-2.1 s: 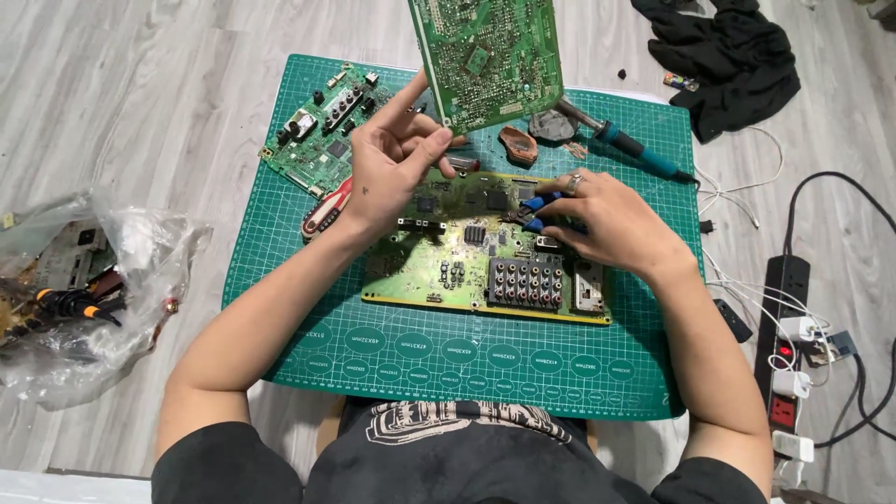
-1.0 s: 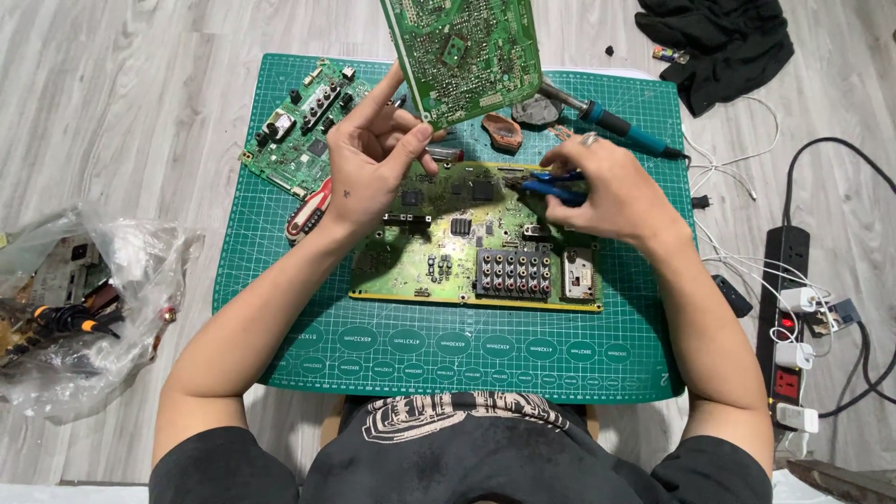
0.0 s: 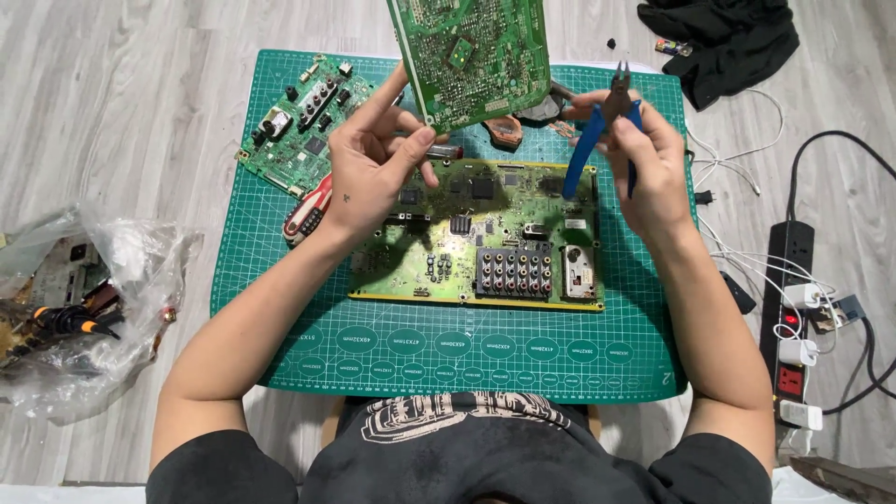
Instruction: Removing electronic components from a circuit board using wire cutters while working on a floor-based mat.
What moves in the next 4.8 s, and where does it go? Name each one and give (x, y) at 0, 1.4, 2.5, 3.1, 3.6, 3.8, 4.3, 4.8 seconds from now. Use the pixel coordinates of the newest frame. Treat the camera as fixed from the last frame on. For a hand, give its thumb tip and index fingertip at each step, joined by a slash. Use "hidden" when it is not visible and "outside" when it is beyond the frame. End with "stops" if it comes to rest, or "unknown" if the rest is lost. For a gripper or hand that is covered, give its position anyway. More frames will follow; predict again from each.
green circuit board with solder joints: (469, 34) (491, 38) (481, 39) (481, 39) (485, 42) (486, 39) (501, 41) (437, 63)
blue-handled wire cutters: (608, 129) (580, 144) (572, 146) (571, 140) (573, 139) (575, 139) (586, 147) (585, 152)
left hand: (435, 136)/(408, 58) (451, 153)/(431, 82) (453, 156)/(431, 86) (449, 151)/(428, 83) (453, 155)/(432, 84) (454, 153)/(431, 80) (428, 135)/(406, 65) (399, 110)/(401, 51)
right hand: (612, 128)/(594, 120) (569, 149)/(571, 116) (560, 150)/(567, 122) (565, 145)/(560, 122) (567, 147)/(560, 124) (572, 144)/(557, 130) (590, 135)/(565, 133) (574, 160)/(565, 137)

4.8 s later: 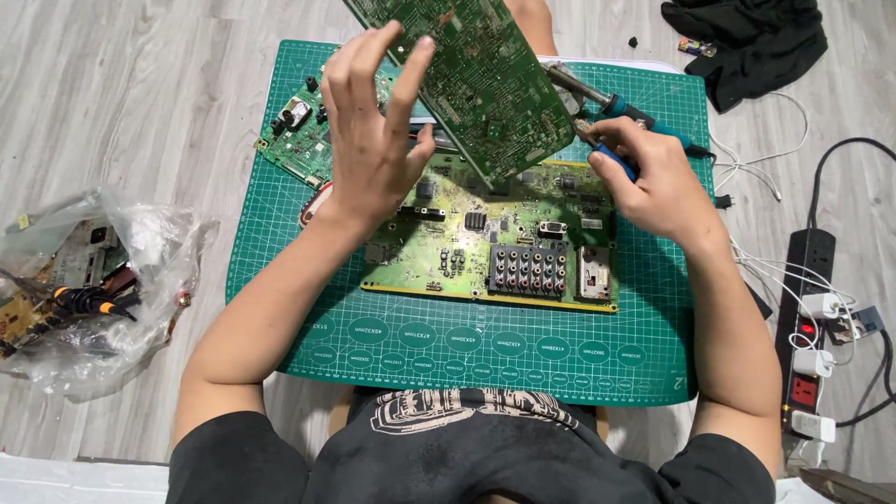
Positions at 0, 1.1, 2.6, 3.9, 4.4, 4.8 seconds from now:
green circuit board with solder joints: (462, 59) (459, 141) (434, 103) (441, 95) stops
left hand: (421, 105)/(428, 46) (465, 194)/(461, 65) (478, 146)/(400, 38) (488, 147)/(394, 37) stops
right hand: (596, 160)/(588, 137) (598, 141)/(610, 99) (594, 145)/(616, 107) (578, 156)/(571, 131) stops

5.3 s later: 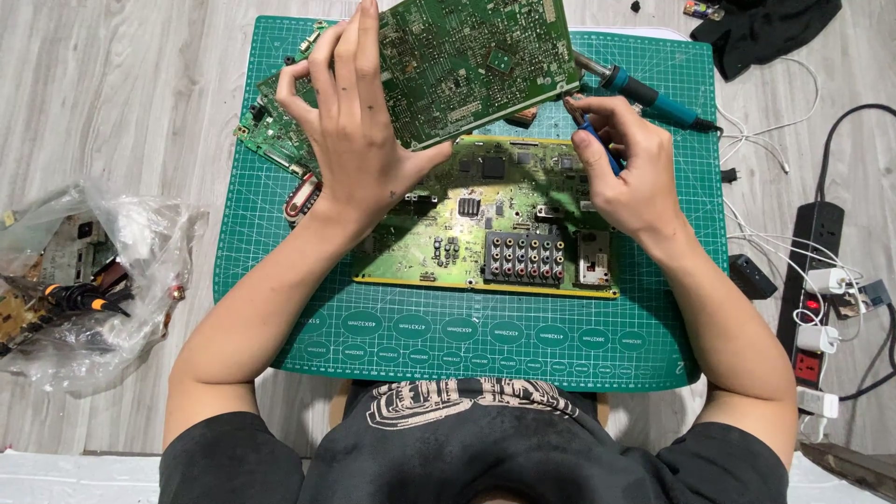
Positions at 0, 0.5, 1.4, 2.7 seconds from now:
green circuit board with solder joints: (431, 76) (417, 78) (437, 77) (459, 95)
blue-handled wire cutters: (595, 137) (588, 138) (592, 133) (570, 160)
left hand: (480, 126)/(371, 15) (475, 132)/(384, 21) (486, 124)/(360, 17) (493, 159)/(377, 31)
right hand: (578, 136)/(572, 108) (574, 141)/(564, 132) (576, 137)/(572, 110) (535, 173)/(568, 138)

